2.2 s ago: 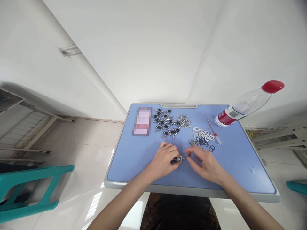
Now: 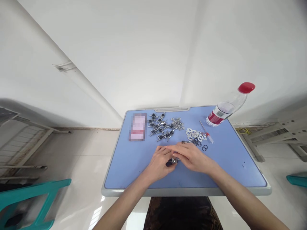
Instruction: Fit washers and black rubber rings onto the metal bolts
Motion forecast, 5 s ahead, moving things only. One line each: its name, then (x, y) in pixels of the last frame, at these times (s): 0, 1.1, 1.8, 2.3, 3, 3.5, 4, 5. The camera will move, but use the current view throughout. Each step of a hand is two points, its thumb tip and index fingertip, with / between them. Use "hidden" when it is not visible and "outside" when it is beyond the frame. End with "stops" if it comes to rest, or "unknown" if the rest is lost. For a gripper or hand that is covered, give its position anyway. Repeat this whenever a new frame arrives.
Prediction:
black and silver metal bolt assembly: (172, 162) (173, 162) (173, 162) (173, 162) (174, 158) stops
left hand: (174, 161)/(178, 160) (174, 163)/(175, 162) (175, 163)/(176, 161) (176, 162)/(175, 162) (177, 159)/(177, 158) (178, 156)/(177, 155) (178, 156)/(177, 156) (177, 156)/(180, 154)
right hand: (175, 153)/(165, 148) (179, 152)/(172, 148) (177, 155)/(173, 151) (180, 153)/(172, 145) (183, 150)/(174, 142) (183, 148)/(177, 141) (182, 148)/(179, 143) (178, 147)/(172, 145)

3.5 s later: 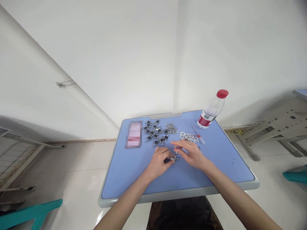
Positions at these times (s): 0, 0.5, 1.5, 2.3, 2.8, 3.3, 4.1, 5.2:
black and silver metal bolt assembly: (170, 159) (171, 159) (171, 159) (171, 157) (171, 157) (170, 153) stops
left hand: (174, 160)/(173, 159) (174, 159)/(173, 159) (173, 159)/(176, 157) (174, 159)/(175, 157) (175, 158)/(176, 156) (174, 154)/(174, 152) stops
right hand: (177, 150)/(171, 144) (176, 150)/(173, 146) (172, 150)/(167, 149) (176, 147)/(171, 143) (173, 148)/(173, 146) (171, 139)/(172, 133) (174, 141)/(171, 137) (173, 146)/(172, 145)

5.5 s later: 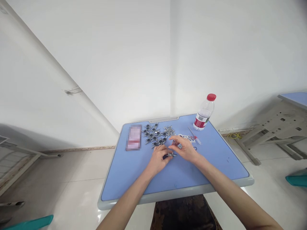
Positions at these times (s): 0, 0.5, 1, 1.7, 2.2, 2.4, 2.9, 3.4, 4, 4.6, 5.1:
right hand: (170, 146)/(169, 142) (173, 145)/(171, 143) (172, 145)/(170, 144) (174, 144)/(170, 141) stops

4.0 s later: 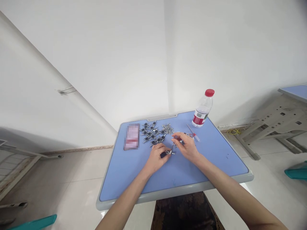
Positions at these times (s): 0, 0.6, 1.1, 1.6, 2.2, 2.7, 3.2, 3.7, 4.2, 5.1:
right hand: (173, 139)/(172, 137) (172, 140)/(171, 139) (172, 141)/(170, 139) (171, 144)/(165, 139) (172, 142)/(166, 138) (167, 142)/(166, 141) (171, 142)/(165, 139) (170, 143)/(166, 138) (171, 142)/(164, 135) (171, 142)/(164, 137)

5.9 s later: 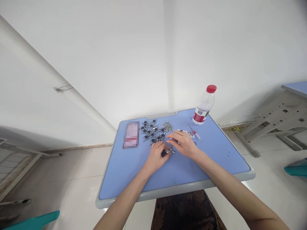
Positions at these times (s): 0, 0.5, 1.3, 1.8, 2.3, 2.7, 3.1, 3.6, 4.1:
thin silver metal bolt: hidden hidden (172, 146) (172, 146) (172, 145) (176, 132) (178, 133) stops
right hand: (169, 140)/(166, 139) (169, 141)/(165, 138) (173, 139)/(166, 137) (167, 139)/(170, 140) (171, 136)/(173, 137) (177, 132)/(178, 134) (179, 132)/(180, 134) stops

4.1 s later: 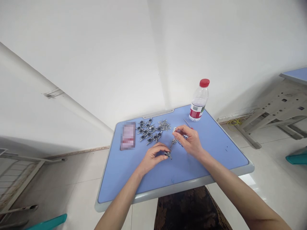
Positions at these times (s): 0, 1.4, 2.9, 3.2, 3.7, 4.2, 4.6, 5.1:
thin silver metal bolt: (174, 131) hidden hidden (168, 149) stops
right hand: (173, 133)/(176, 135) (165, 150)/(164, 151) (166, 149)/(156, 144) (170, 142)/(162, 139) (170, 143)/(162, 141) (168, 145)/(161, 139) stops

